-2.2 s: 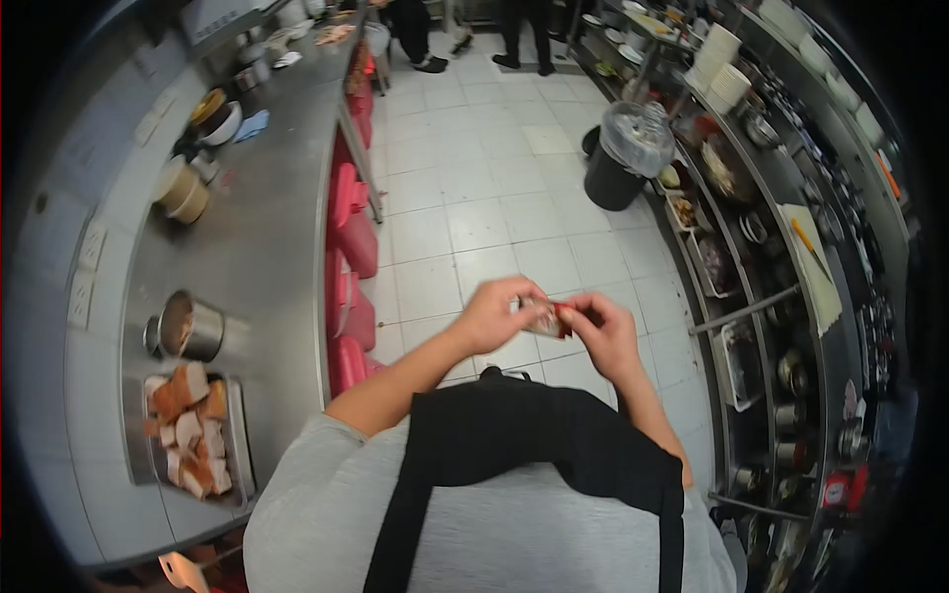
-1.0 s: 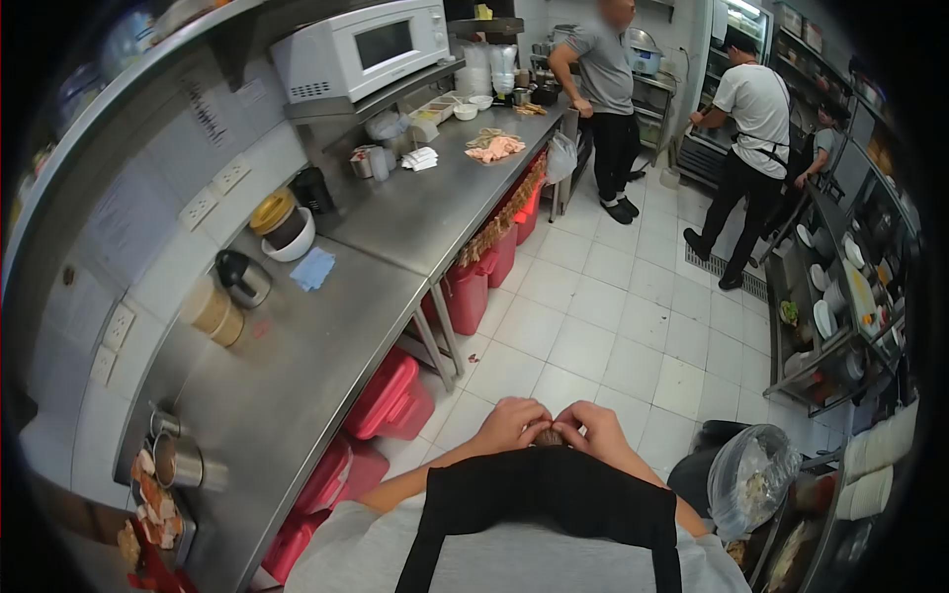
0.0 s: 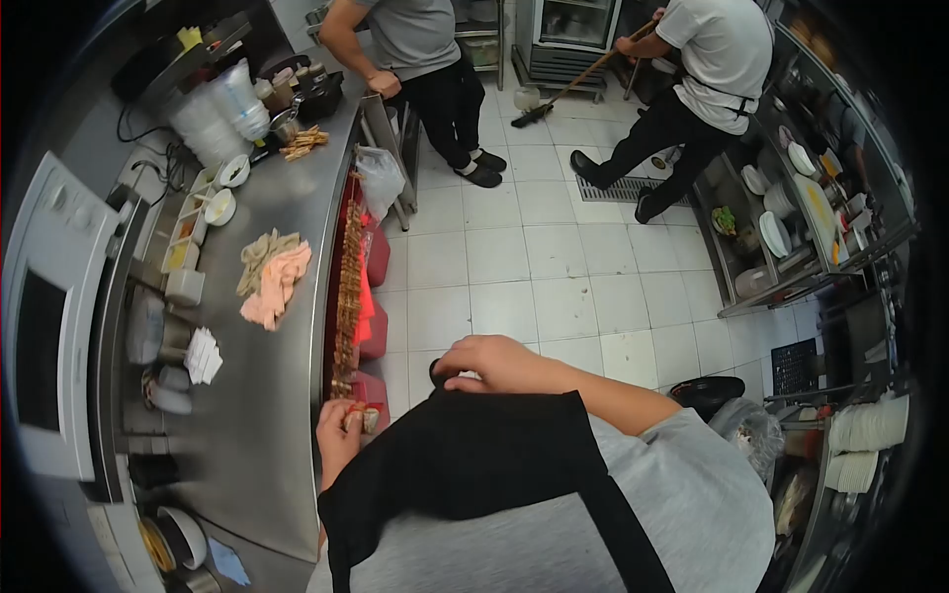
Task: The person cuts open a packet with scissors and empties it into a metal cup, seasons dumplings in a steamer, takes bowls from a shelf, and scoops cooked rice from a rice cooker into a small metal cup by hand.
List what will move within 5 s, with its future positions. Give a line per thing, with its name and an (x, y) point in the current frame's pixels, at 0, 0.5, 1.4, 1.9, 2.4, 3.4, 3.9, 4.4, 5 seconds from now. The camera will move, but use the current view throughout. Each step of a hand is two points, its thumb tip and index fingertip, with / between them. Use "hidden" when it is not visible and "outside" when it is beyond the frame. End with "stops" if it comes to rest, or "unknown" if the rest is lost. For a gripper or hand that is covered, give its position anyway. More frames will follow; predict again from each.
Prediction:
small red and white packet: (362, 420) (341, 206) (337, 108) (318, 98) (325, 91) (280, 171) (289, 213) (267, 214) (265, 220)
pink metal-lined cup: hidden hidden (292, 37) (282, 64) (284, 66) (300, 42) (266, 155) (267, 167) (267, 167)
round pink cup lid: hidden hidden (289, 34) (280, 62) (281, 64) (291, 31) (258, 141) (256, 152) (256, 152)
left hand: (358, 415)/(355, 408) (330, 196)/(330, 191) (329, 97)/(327, 96) (312, 86)/(310, 87) (322, 77)/(320, 79) (275, 157)/(273, 161) (282, 202)/(266, 207) (256, 210)/(251, 209) (220, 121)/(203, 129)
right hand: (452, 386)/(445, 373) (463, 202)/(459, 195) (355, 45)/(343, 36) (289, 77)/(281, 56) (287, 75)/(277, 57) (309, 33)/(274, 28) (273, 141)/(243, 124) (252, 49)/(232, 44) (144, 30)/(141, 21)

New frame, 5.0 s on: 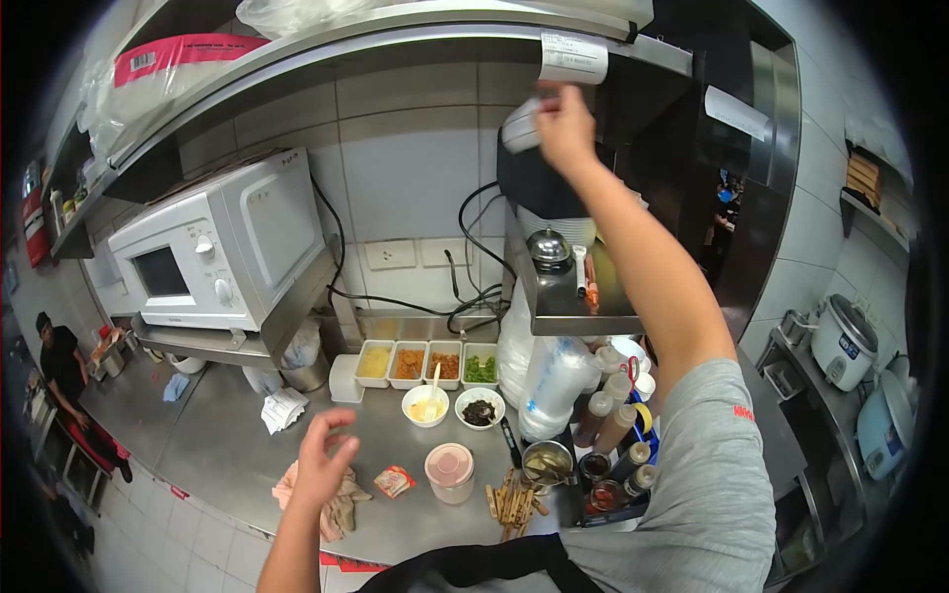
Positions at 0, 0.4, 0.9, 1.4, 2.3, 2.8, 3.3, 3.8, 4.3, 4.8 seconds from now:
white paper order ticket: (522, 127) (365, 368) (492, 65) (499, 58) hidden hidden hidden hidden hidden hidden
white paper order ticket: (522, 125) (339, 311) (291, 382) (278, 422) outside hidden hidden hidden hidden hidden
left hand: (361, 446)/(352, 418) (314, 348)/(352, 293) (279, 413)/(285, 383) (273, 449)/(266, 423) unknown
right hand: (536, 113)/(542, 89) (448, 389)/(408, 396) (521, 73)/(516, 53) (556, 49)/(563, 36) (596, 72)/(594, 66) unknown

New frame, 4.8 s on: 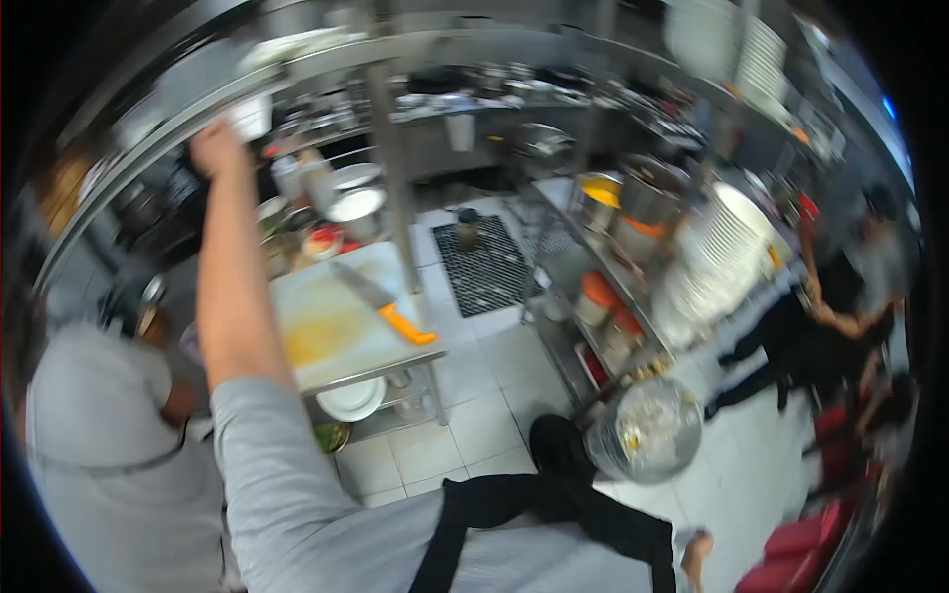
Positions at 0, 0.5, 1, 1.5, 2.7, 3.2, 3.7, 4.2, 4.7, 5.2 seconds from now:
white printed order slip: hidden (673, 516) (764, 570) outside hidden hidden hidden hidden hidden hidden
left hand: (228, 116)/(226, 129) (658, 455)/(663, 437) (767, 558)/(773, 549) outside unknown
right hand: (698, 532)/(696, 530) (680, 531)/(684, 513) (762, 581)/(767, 576) unknown

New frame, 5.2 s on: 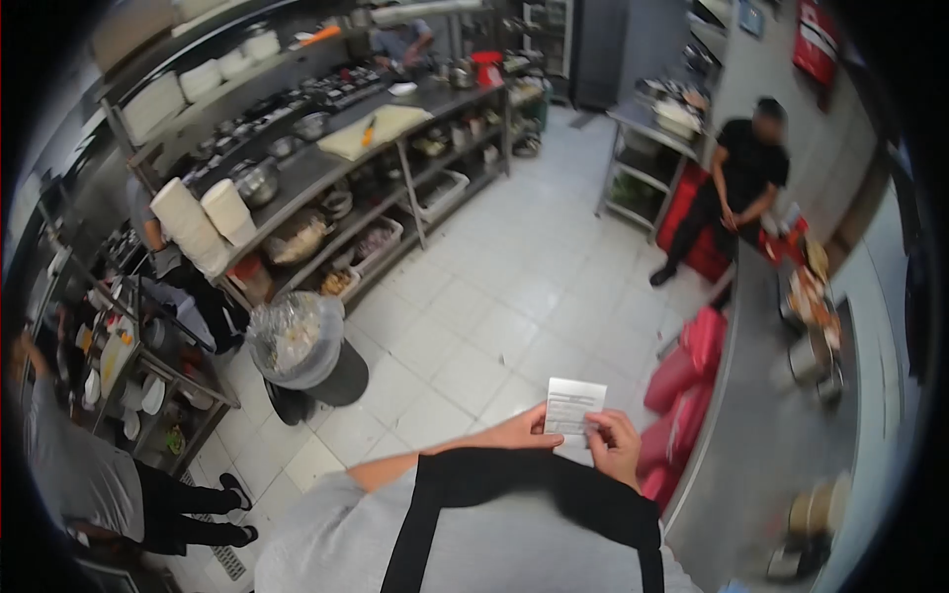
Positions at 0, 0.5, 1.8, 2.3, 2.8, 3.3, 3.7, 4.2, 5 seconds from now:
white printed order slip: (574, 409) (377, 204) (380, 34) hidden hidden hidden hidden hidden hidden
left hand: (553, 435)/(563, 408) (377, 208)/(377, 205) (375, 34)/(372, 38) (501, 125)/(505, 115) (551, 215)/(558, 210) (608, 353)/(621, 357) (526, 534)/(530, 560) outside unknown
right hand: (589, 435)/(588, 421) (534, 246)/(530, 233) (579, 234)/(581, 236) (536, 182)/(545, 182) (372, 360)/(372, 369) (380, 344)/(378, 349) (374, 379)/(373, 384) (282, 568)/(279, 572) outside

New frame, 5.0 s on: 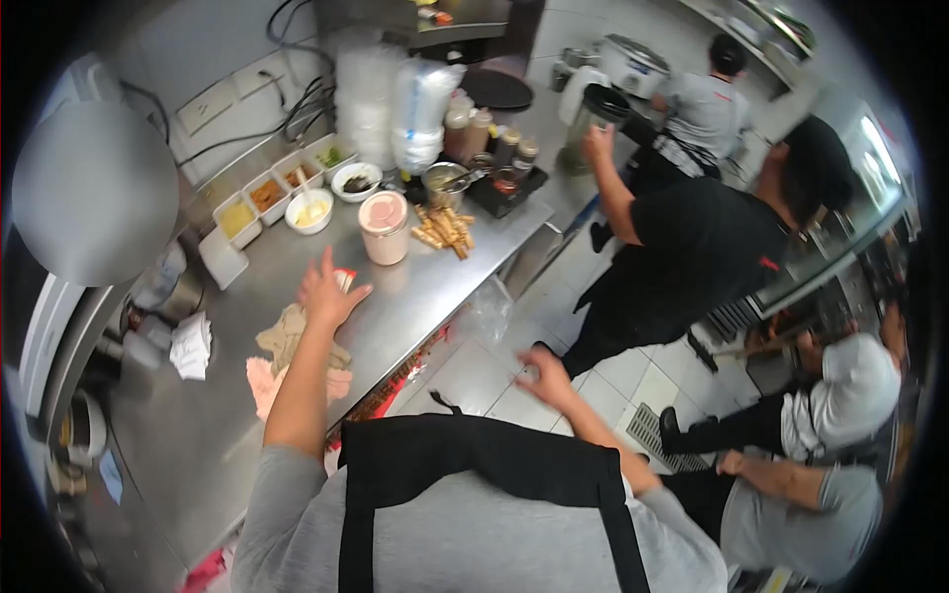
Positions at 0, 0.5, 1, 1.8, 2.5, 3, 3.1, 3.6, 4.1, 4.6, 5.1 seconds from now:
small red and white packet: (344, 279) (344, 279) (359, 296) (365, 301) (400, 252) (405, 241) (405, 242) (390, 261) (372, 286) (439, 240) (390, 296)
round pink cup lid: (383, 211) (374, 215) (315, 242) (321, 286) stops
red-handled scissors: hidden hidden hidden hidden hidden hidden hidden hidden hidden (539, 102) (393, 283)
left hand: (366, 291)/(326, 247) (360, 277)/(319, 247) (361, 306)/(340, 286) (375, 300)/(348, 292) (409, 245)/(399, 241) (410, 231)/(401, 225) (410, 234)/(401, 227) (395, 241)/(389, 241) (377, 267)/(370, 267) (443, 223)/(441, 221) (391, 281)/(386, 274)
right hand: (513, 387)/(519, 362) (390, 235)/(348, 197) (318, 210)/(300, 233) (369, 288)/(367, 284) (410, 227)/(403, 222) (414, 218)/(412, 207) (411, 219)/(408, 207) (453, 139)/(451, 138) (463, 98)/(456, 94) (559, 110)/(561, 102) (437, 277)/(428, 272)

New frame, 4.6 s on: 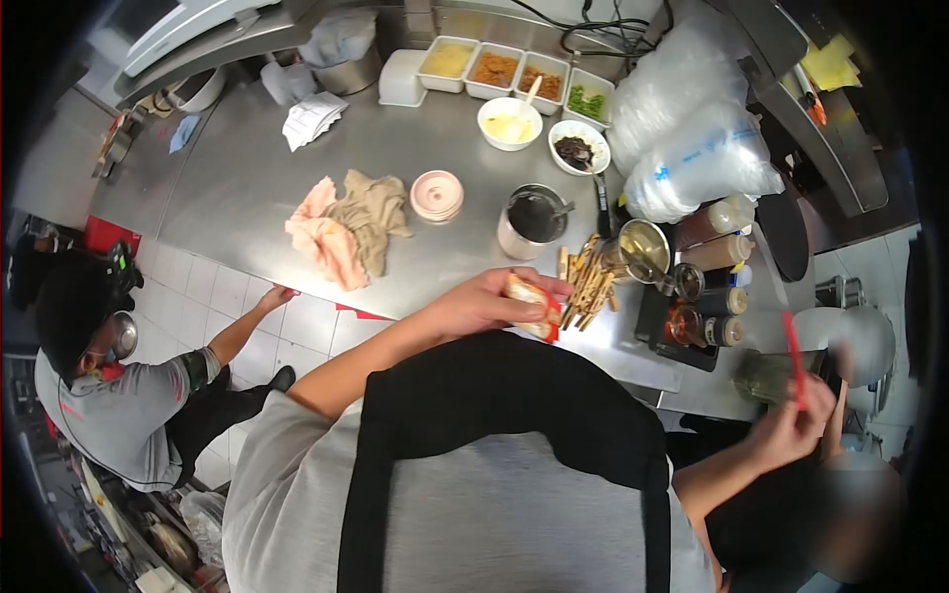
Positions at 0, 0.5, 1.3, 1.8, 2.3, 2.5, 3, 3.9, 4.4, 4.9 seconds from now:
small red and white packet: (534, 307) (415, 296) (409, 281) (412, 294) (416, 300) (411, 300) (399, 289) (393, 278) (410, 280) (421, 269)
red-handled scissors: (790, 338) (427, 294) (514, 334) (445, 328) (445, 336) (440, 333) (430, 325) (424, 315) (432, 304) (451, 297)
left hand: (540, 310)/(547, 304) (424, 293)/(431, 281) (416, 280)/(421, 273) (419, 292)/(430, 284) (420, 301)/(432, 290) (416, 303)/(428, 293) (405, 292)/(414, 286) (398, 280)/(408, 273) (415, 280)/(425, 274) (428, 270)/(439, 268)
right hand: (788, 375)/(800, 372) (473, 339)/(462, 330) (490, 363)/(511, 330) (438, 374)/(456, 329) (425, 381)/(451, 335) (423, 378)/(450, 334) (417, 368)/(436, 327) (417, 360)/(426, 321) (420, 342)/(433, 310) (444, 321)/(448, 297)

